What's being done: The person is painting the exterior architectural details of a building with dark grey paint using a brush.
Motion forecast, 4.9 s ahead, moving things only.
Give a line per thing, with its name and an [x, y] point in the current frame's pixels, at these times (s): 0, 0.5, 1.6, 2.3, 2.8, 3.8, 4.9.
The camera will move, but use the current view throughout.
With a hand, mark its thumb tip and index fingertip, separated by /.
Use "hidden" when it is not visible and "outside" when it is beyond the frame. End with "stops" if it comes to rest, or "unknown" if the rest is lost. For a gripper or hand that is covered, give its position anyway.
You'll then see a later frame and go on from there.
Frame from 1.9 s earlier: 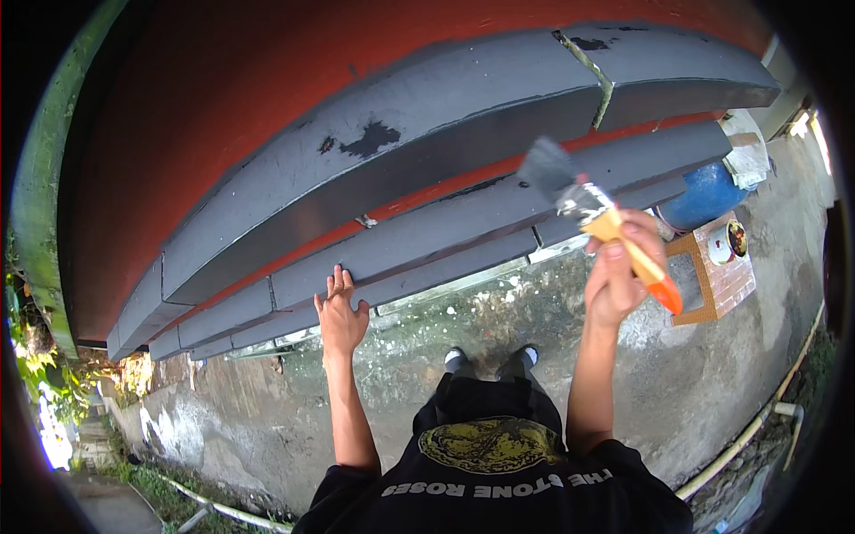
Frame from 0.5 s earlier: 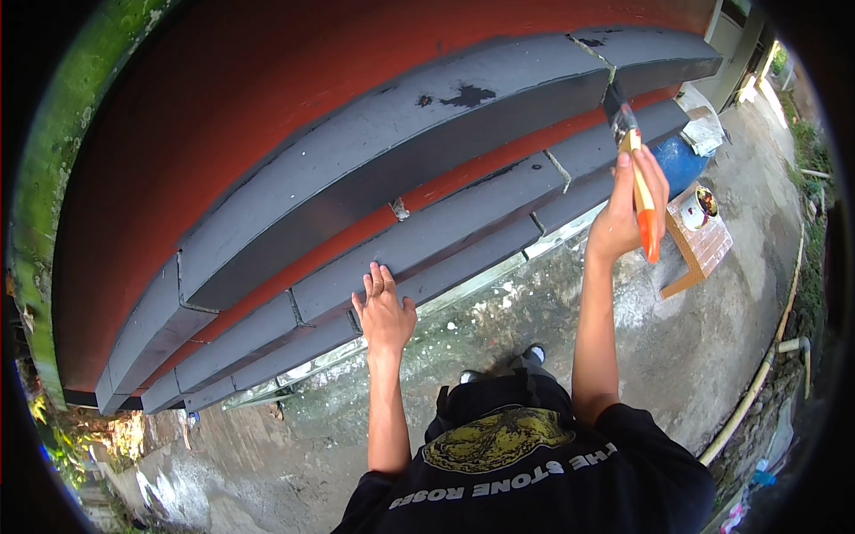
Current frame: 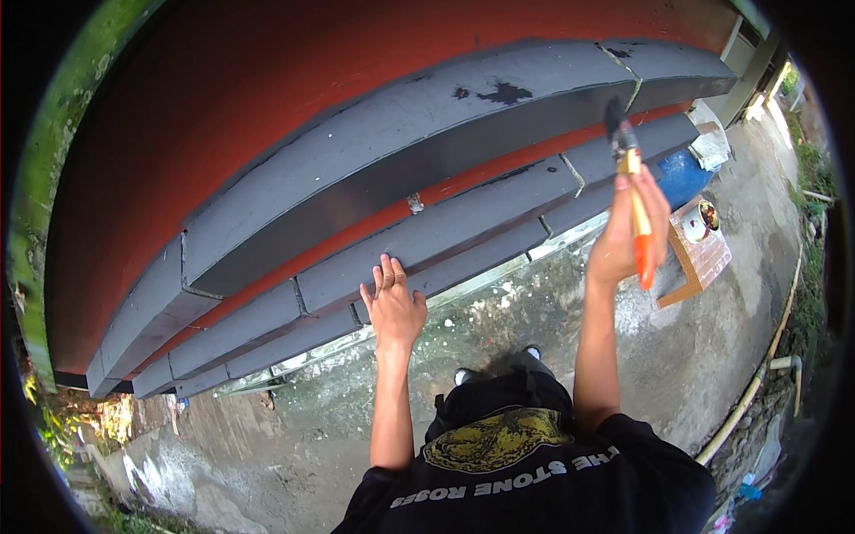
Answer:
paintbrush with orange-tipped wooden handle: [629, 166] [422, 267] [356, 304] [314, 320] [379, 318] [257, 340] [243, 322]
left hand: [411, 296]/[390, 262] [419, 293]/[396, 262] [417, 289]/[398, 262] [403, 307]/[379, 286] [386, 321]/[360, 312] [261, 319]/[250, 334] [237, 302]/[234, 320]
right hand: [625, 181]/[638, 174] [425, 290]/[423, 288] [353, 335]/[341, 332] [317, 340]/[301, 342] [374, 353]/[363, 337] [445, 337]/[432, 333] [567, 338]/[563, 334]

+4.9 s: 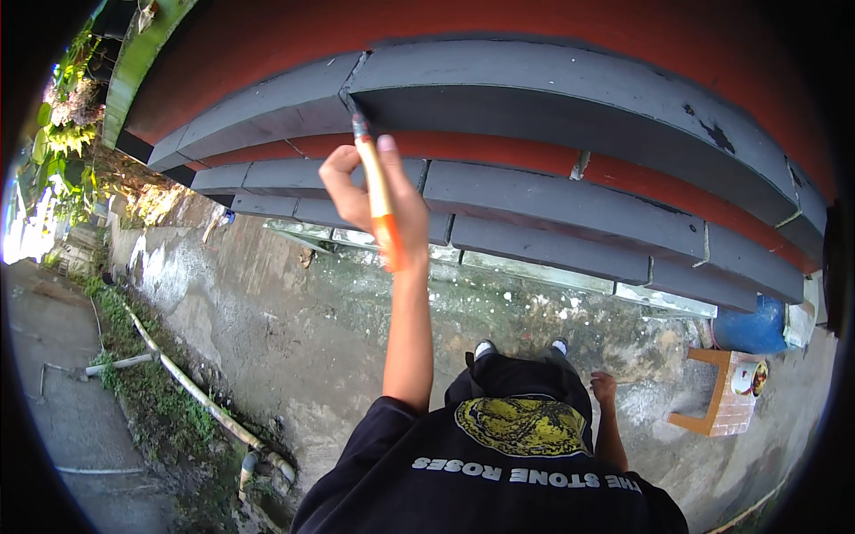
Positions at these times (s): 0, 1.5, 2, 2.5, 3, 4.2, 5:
paintbrush with orange-tipped wooden handle: [370, 163] [647, 423] [698, 443] [751, 430] [764, 394] [751, 369] [751, 373]
left hand: [377, 142]/[362, 156] [646, 411]/[658, 409] [697, 430]/[707, 433] [736, 403]/[746, 400] [739, 365]/[734, 358] stops
right hand: [592, 379]/[591, 373] [640, 432]/[658, 418] [699, 448]/[705, 441] [749, 427]/[753, 426] [764, 396]/[764, 397] [754, 368]/[748, 372] [753, 374]/[750, 375]

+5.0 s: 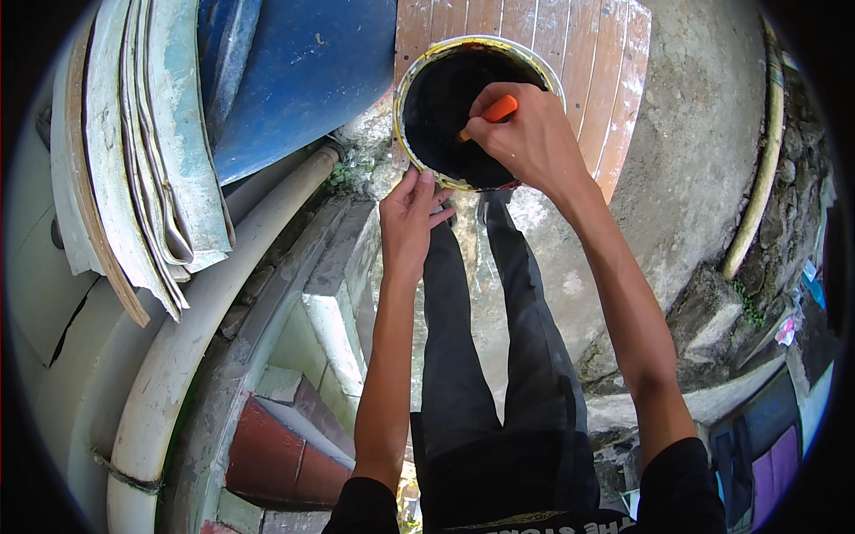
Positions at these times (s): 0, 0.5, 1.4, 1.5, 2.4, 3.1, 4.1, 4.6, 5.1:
paintbrush with orange-tipped wooden handle: [478, 124] [468, 122] [452, 119] [453, 119] [552, 168] [448, 301] [399, 429] [409, 482] [396, 498]
left hand: [427, 171]/[432, 162] [426, 171]/[431, 163] [426, 171]/[435, 168] [426, 171]/[435, 168] [410, 323]/[413, 325] [515, 381]/[516, 376] [535, 395]/[538, 387] [526, 417]/[529, 412] [502, 446]/[503, 443]
right hand: [480, 120]/[484, 116] [474, 136]/[460, 133] [469, 92]/[449, 94] [475, 90]/[451, 90] [612, 165]/[580, 148] [464, 282]/[453, 286] [394, 431]/[396, 425] [400, 483]/[404, 481] [392, 500]/[395, 497]

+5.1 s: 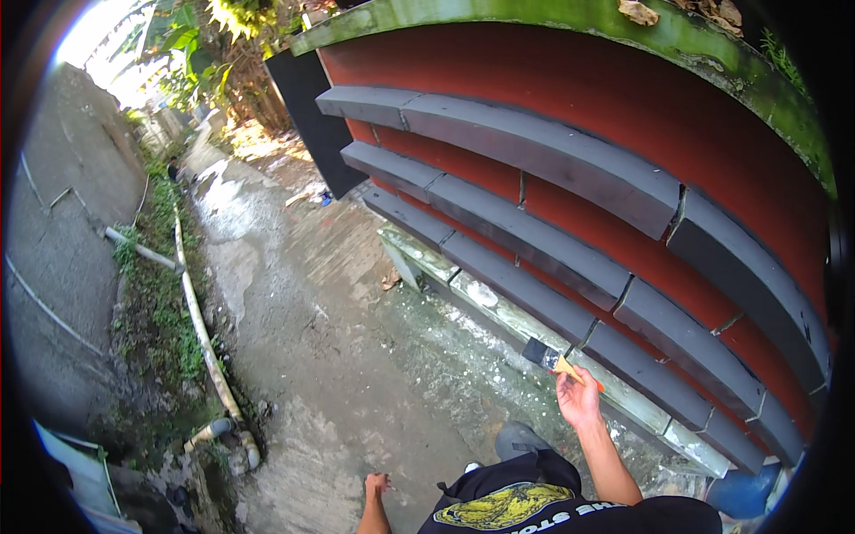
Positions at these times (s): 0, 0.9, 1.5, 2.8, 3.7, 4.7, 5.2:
paintbrush with orange-tipped wooden handle: [562, 366] [640, 291] [571, 233] [608, 278] [581, 233] [673, 270] [621, 248]
left hand: [386, 475]/[388, 477] [500, 219]/[498, 214] [509, 230]/[503, 217] [508, 236]/[506, 219] unknown
right hand: [577, 364]/[565, 366] [625, 303]/[651, 296] [562, 246]/[583, 231] [599, 286]/[619, 277] [580, 251]/[594, 235] [658, 286]/[675, 276] [610, 261]/[626, 251]

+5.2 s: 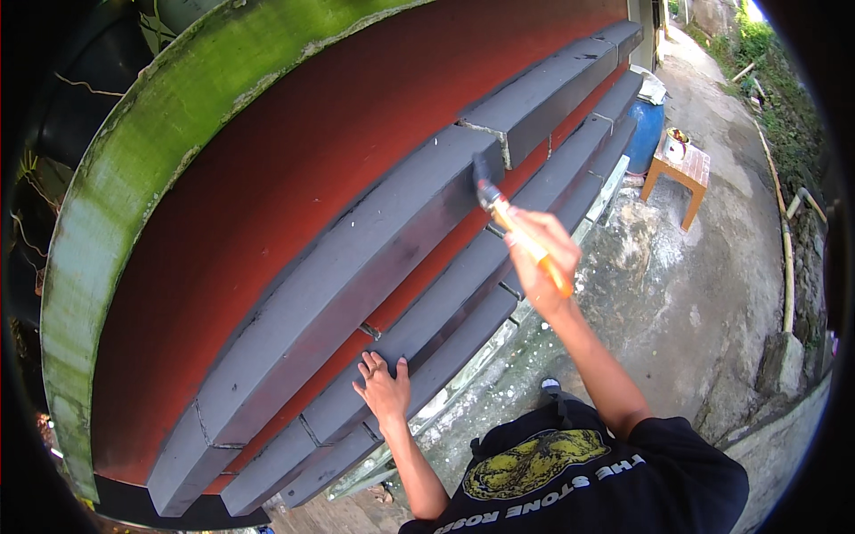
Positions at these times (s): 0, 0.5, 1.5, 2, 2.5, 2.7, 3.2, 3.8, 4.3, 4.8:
paintbrush with orange-tipped wooden handle: [508, 219] [526, 216] [547, 192] [450, 270] [540, 208] [472, 266] [442, 297] [451, 318] [415, 335] [486, 257]
right hand: [515, 238]/[516, 214] [531, 232]/[529, 212] [550, 211]/[550, 191] [470, 287]/[464, 264] [548, 221]/[550, 213] [478, 277]/[487, 268] [453, 310]/[463, 301] [463, 341]/[468, 318] [424, 358]/[418, 348] [495, 272]/[495, 255]

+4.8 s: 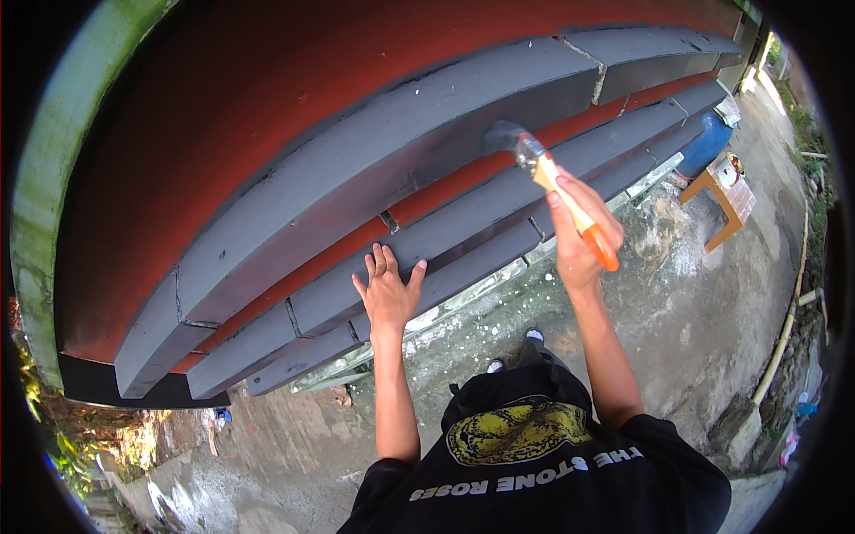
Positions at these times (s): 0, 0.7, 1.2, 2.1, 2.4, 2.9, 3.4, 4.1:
paintbrush with orange-tipped wooden handle: [550, 180] [493, 219] [445, 229] [482, 196] [546, 189] [545, 194] [475, 217] [456, 301]
left hand: [423, 266]/[381, 250] [427, 267]/[382, 250] [430, 270]/[383, 251] [432, 267]/[384, 248] [430, 264]/[382, 248] [433, 265]/[382, 249] [433, 265]/[383, 248] [458, 297]/[418, 269]
right hand: [554, 199]/[561, 182] [503, 244]/[504, 230] [456, 252]/[453, 239] [491, 221]/[494, 207] [548, 215]/[549, 201] [525, 227]/[533, 212] [478, 247]/[481, 237] [457, 314]/[450, 299]

